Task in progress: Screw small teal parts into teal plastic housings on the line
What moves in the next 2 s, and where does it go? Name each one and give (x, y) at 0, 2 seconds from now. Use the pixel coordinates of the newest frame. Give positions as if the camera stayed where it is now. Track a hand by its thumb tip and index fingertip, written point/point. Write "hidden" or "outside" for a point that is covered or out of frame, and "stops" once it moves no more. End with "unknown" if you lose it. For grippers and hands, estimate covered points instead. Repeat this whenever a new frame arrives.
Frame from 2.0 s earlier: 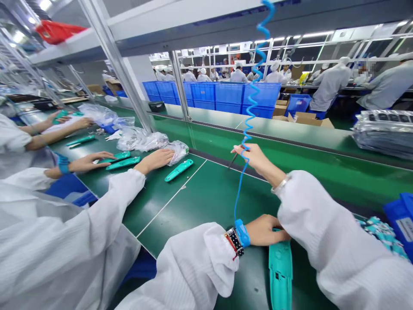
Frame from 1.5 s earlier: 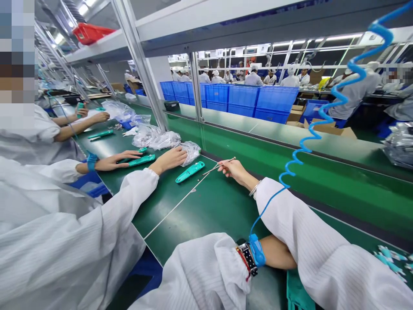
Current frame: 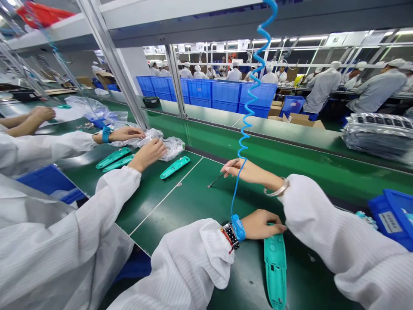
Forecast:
thin metal rod tool: (221, 176) (231, 178)
right hand: (226, 170)/(222, 174) (233, 174)/(230, 177)

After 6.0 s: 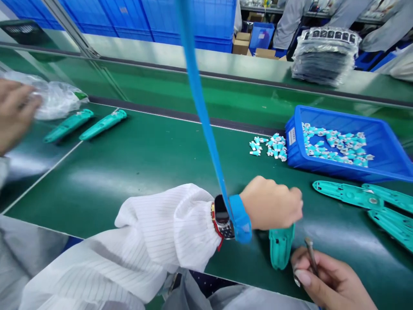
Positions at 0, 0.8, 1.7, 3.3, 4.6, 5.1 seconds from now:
thin metal rod tool: (312, 258) (312, 236) (334, 252) outside hidden outside
teal plastic housing: (281, 239) (278, 209) (294, 233) (283, 219) (280, 218) (279, 218)
left hand: (297, 200)/(283, 200) (277, 175)/(265, 183) (297, 232)/(285, 219) (278, 211)/(273, 213) (276, 209)/(271, 212) (273, 209)/(271, 212)
right hand: (292, 267)/(295, 273) (289, 239)/(293, 248) (319, 257)/(325, 250) outside unknown

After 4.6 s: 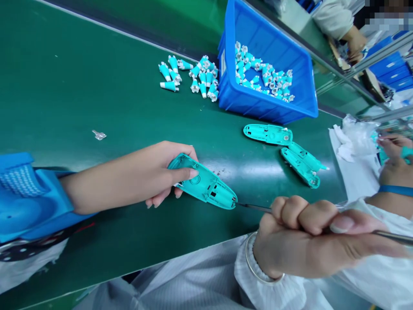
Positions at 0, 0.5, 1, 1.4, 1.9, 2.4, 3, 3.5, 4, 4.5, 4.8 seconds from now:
thin metal rod tool: hidden (324, 234) (349, 246) (341, 242) (336, 257) (314, 193) (214, 127) (245, 148) (241, 153) (236, 161) (225, 168)
teal plastic housing: (203, 183) (203, 182) (204, 183) (204, 183) (204, 183) (202, 217) (188, 207) (213, 167) (215, 168) (214, 172) (214, 173)
left hand: (199, 173)/(193, 178) (197, 174)/(195, 177) (199, 173)/(191, 178) (201, 174)/(189, 181) (201, 174)/(189, 180) (198, 199)/(189, 195) (202, 160)/(172, 173) (219, 127)/(201, 145) (220, 126)/(204, 144) (221, 131)/(207, 143) (221, 133)/(207, 143)

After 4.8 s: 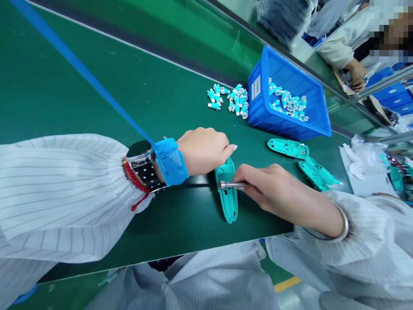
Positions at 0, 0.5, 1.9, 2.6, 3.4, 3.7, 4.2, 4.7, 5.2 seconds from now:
thin metal rod tool: (240, 185) (230, 200) (166, 116) (169, 116) (170, 118) (170, 113) (172, 115) (244, 159) (233, 170)
teal plastic housing: (226, 188) (226, 188) (225, 206) (225, 207) (226, 210) (225, 210) (225, 209) (226, 176) (227, 176)
left hand: (236, 149)/(220, 157) (237, 148)/(221, 159) (238, 156)/(243, 155) (238, 158)/(241, 155) (238, 160)/(236, 158) (238, 159)/(237, 158) (238, 162)/(237, 158) (234, 133)/(217, 147) (233, 132)/(217, 143)
right hand: (244, 186)/(238, 190) (243, 193)/(244, 210) (167, 143)/(168, 136) (168, 148)/(175, 136) (168, 148)/(177, 139) (167, 145)/(178, 136) (169, 139)/(179, 136) (229, 167)/(237, 175) (225, 175)/(232, 181)

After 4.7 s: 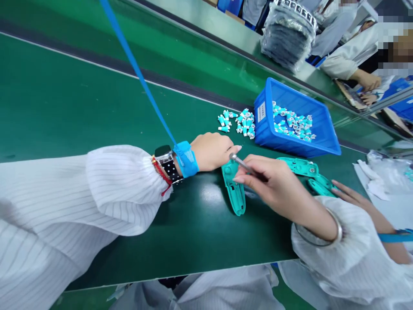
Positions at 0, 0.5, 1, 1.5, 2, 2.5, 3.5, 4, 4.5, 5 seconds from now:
thin metal rod tool: (248, 169) (240, 179) (239, 180) (240, 179) (240, 181) (244, 190) (283, 183) (283, 186) (282, 190) (274, 195)
right hand: (236, 175)/(243, 182) (233, 183)/(239, 189) (233, 186)/(238, 190) (233, 186)/(241, 192) (232, 187)/(238, 190) (238, 192)/(234, 190) unknown

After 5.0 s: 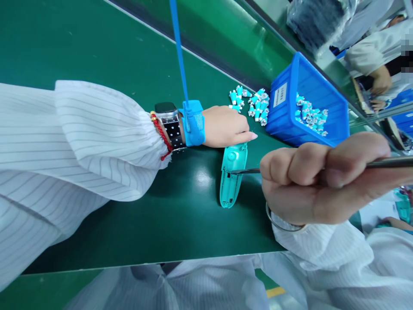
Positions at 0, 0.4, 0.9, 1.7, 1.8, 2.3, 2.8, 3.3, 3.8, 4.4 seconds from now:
thin metal rod tool: hidden (298, 171) (350, 173) (335, 165) (335, 166) (327, 178) hidden (305, 76) (214, 87) (310, 110)
teal plastic housing: (232, 174) (232, 174) (232, 174) (232, 175) (232, 175) (232, 175) (229, 172) (220, 161) (244, 215) (249, 165)
left hand: (261, 137)/(235, 149) (263, 140)/(238, 153) (258, 135)/(235, 144) (256, 135)/(235, 142) (256, 135)/(235, 143) (254, 135)/(234, 141) (255, 136)/(236, 139) (252, 143)/(227, 140) (310, 189)/(268, 188) (278, 198)/(257, 187)

